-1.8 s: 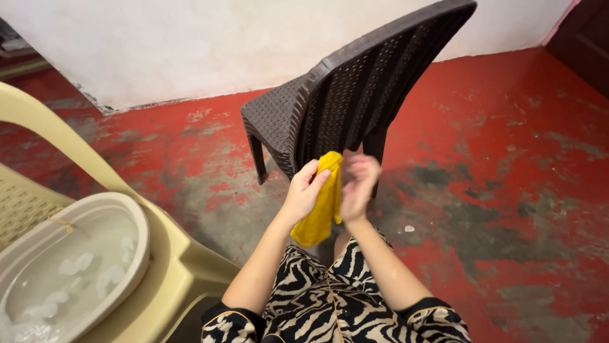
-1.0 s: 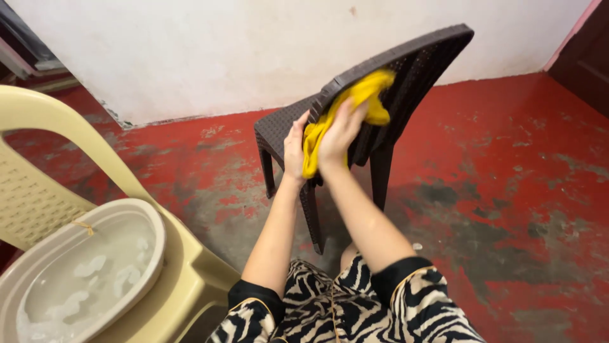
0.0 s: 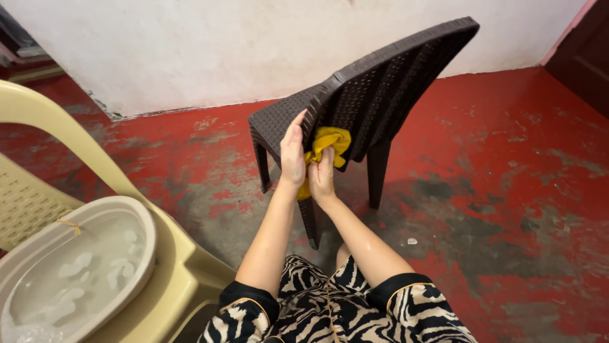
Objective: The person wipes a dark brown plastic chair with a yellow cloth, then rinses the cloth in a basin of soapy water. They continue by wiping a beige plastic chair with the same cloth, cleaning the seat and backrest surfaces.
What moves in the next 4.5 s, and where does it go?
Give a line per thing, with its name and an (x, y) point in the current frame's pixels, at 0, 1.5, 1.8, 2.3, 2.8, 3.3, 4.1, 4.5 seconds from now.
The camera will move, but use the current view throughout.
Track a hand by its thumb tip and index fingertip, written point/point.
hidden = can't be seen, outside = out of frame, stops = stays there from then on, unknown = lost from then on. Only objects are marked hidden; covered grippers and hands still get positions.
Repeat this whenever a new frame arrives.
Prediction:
yellow cloth: (326, 148) (315, 89) (313, 89) (307, 57) outside (294, 41) (319, 45) outside
dark brown plastic chair: (339, 124) (340, 104) (339, 100) (336, 86) (328, 76) (330, 77) (328, 73) (333, 72)
left hand: (298, 126)/(310, 112) (271, 106)/(281, 116) (268, 88)/(276, 103) (269, 74)/(272, 87) (259, 68)/(265, 82) (260, 68)/(263, 82) (270, 65)/(259, 71) (271, 68)/(256, 62)
right hand: (315, 161)/(321, 139) (303, 95)/(306, 65) (302, 95)/(304, 67) (297, 50)/(296, 23) outside (279, 38)/(280, 11) (320, 32)/(317, 23) outside

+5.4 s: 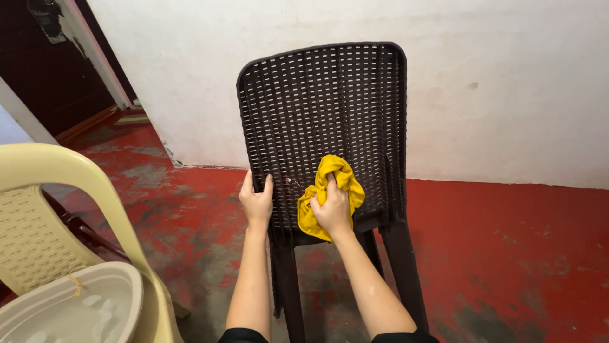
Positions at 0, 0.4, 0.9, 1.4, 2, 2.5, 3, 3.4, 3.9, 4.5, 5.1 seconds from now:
yellow cloth: (331, 193) (339, 191) (351, 104) (352, 183) (354, 194) (356, 205) (386, 109) (385, 152) (383, 204) (369, 213) (371, 231)
dark brown plastic chair: (333, 189) (328, 191) (328, 194) (320, 191) (319, 190) (321, 193) (319, 203) (321, 198) (324, 196) (337, 205) (346, 207)
left hand: (269, 176)/(258, 164) (267, 178)/(256, 167) (267, 182)/(255, 167) (266, 180)/(255, 166) (308, 172)/(299, 176) (319, 153)/(313, 168) (320, 163)/(315, 175) (322, 163)/(317, 178) (321, 161)/(315, 176) (327, 167)/(321, 180) (272, 197)/(241, 195)
right hand: (314, 194)/(329, 168) (347, 187)/(352, 166) (321, 101)/(352, 70) (338, 175)/(354, 156) (341, 181)/(350, 179) (350, 192)/(356, 183) (367, 100)/(391, 76) (371, 141)/(380, 124) (373, 195)/(379, 181) (348, 204)/(370, 192) (359, 226)/(374, 216)

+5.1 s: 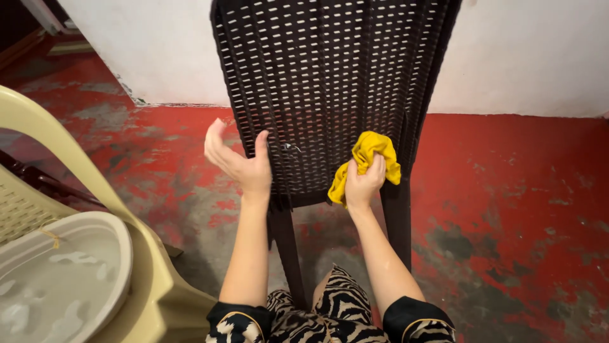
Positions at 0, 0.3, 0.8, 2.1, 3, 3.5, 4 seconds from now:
yellow cloth: (366, 164) (370, 163) (347, 126) (308, 193) (136, 302) (128, 307) (126, 304)
dark brown plastic chair: (331, 143) (332, 142) (310, 107) (337, 138) stops
left hand: (267, 127)/(232, 126) (249, 139)/(260, 138) (269, 134)/(265, 133) (275, 194)/(296, 186) (135, 323)/(113, 319) (119, 327)/(108, 320) (108, 338)/(95, 330)
right hand: (354, 159)/(371, 148) (358, 157)/(371, 148) (341, 124)/(349, 116) (306, 201)/(320, 183) (142, 292)/(156, 265) (130, 300)/(143, 271) (138, 299)/(152, 267)

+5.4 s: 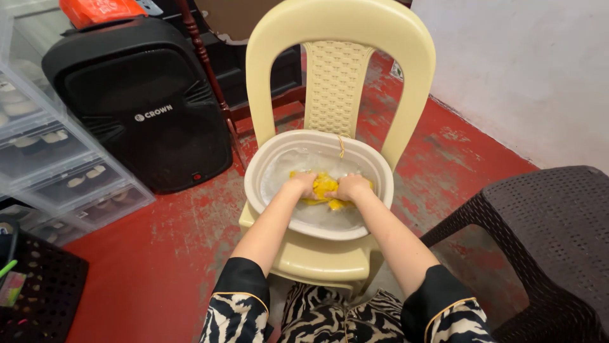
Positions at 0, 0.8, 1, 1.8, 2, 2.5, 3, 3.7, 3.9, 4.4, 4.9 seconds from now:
yellow cloth: (325, 189) (311, 171) (311, 172) (320, 190) (317, 194) (316, 178) (314, 178) (318, 190) (315, 190) (316, 196) (306, 183)
left hand: (316, 200)/(317, 177) (303, 160)/(314, 158) (302, 163)/(316, 160) (308, 205)/(312, 182) (300, 216)/(312, 184) (291, 158)/(299, 157) (303, 155)/(313, 158) (314, 155)/(323, 160) (316, 156)/(325, 165) (306, 206)/(306, 188) (287, 149)/(297, 152)
right hand: (324, 197)/(340, 184) (307, 151)/(310, 164) (310, 146)/(313, 164) (308, 210)/(319, 185) (326, 212)/(321, 189) (327, 168)/(328, 167) (304, 151)/(310, 163) (310, 150)/(319, 163) (322, 148)/(329, 157) (324, 206)/(326, 176) (317, 179)/(328, 166)

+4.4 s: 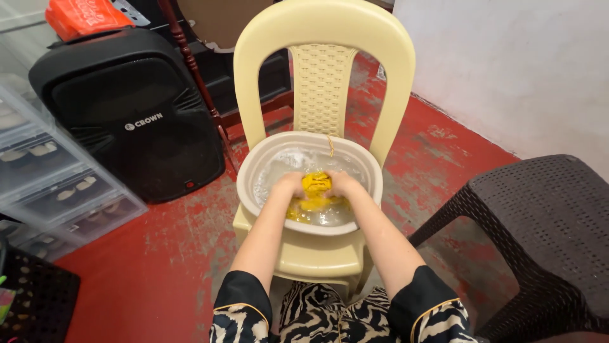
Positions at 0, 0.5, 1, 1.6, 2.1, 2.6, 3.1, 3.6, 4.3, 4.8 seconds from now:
yellow cloth: (316, 190) (306, 177) (309, 174) (316, 183) (314, 172) (307, 178) (312, 164) (310, 167) (305, 176) (313, 173)
left hand: (306, 200)/(306, 183) (285, 144)/(295, 147) (310, 148)/(321, 154) (311, 152)/(324, 156) (312, 204)/(296, 176) (292, 147)/(298, 154) (298, 147)/(308, 146) (299, 149)/(311, 152) (305, 155)/(295, 151) (310, 186)/(298, 180)
right hand: (324, 199)/(325, 170) (316, 172)/(326, 159) (299, 142)/(304, 154) (305, 138)/(312, 148) (322, 197)/(324, 171) (324, 179)/(327, 170) (296, 145)/(301, 151) (291, 149)/(302, 154) (309, 159)/(305, 146) (325, 186)/(323, 178)

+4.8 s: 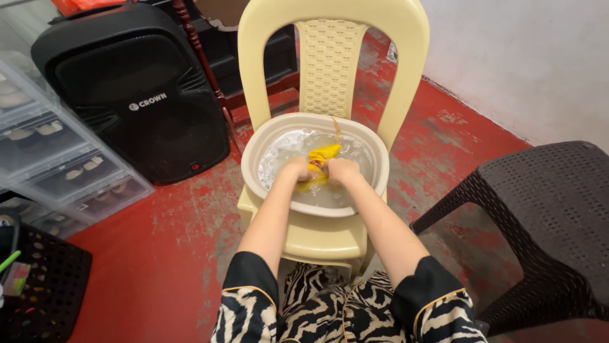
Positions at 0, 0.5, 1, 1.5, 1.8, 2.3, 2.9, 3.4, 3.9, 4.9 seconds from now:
yellow cloth: (320, 164) (320, 144) (318, 142) (326, 151) (324, 155) (325, 160) (321, 166) (320, 156) (319, 164) (330, 170)
left hand: (316, 177)/(304, 170) (318, 115)/(317, 115) (295, 128)/(315, 127) (326, 135)/(319, 130) (310, 141)/(314, 140) (304, 149)/(314, 148) (296, 155)/(310, 153) (312, 146)/(318, 144) (292, 158)/(307, 159) (321, 157)/(302, 152)
right hand: (332, 178)/(330, 169) (324, 155)/(323, 144) (329, 146)/(330, 135) (338, 126)/(324, 136) (329, 144)/(340, 137) (327, 140)/(329, 140) (339, 132)/(331, 149) (318, 143)/(324, 142) (336, 131)/(327, 151) (326, 161)/(345, 148)

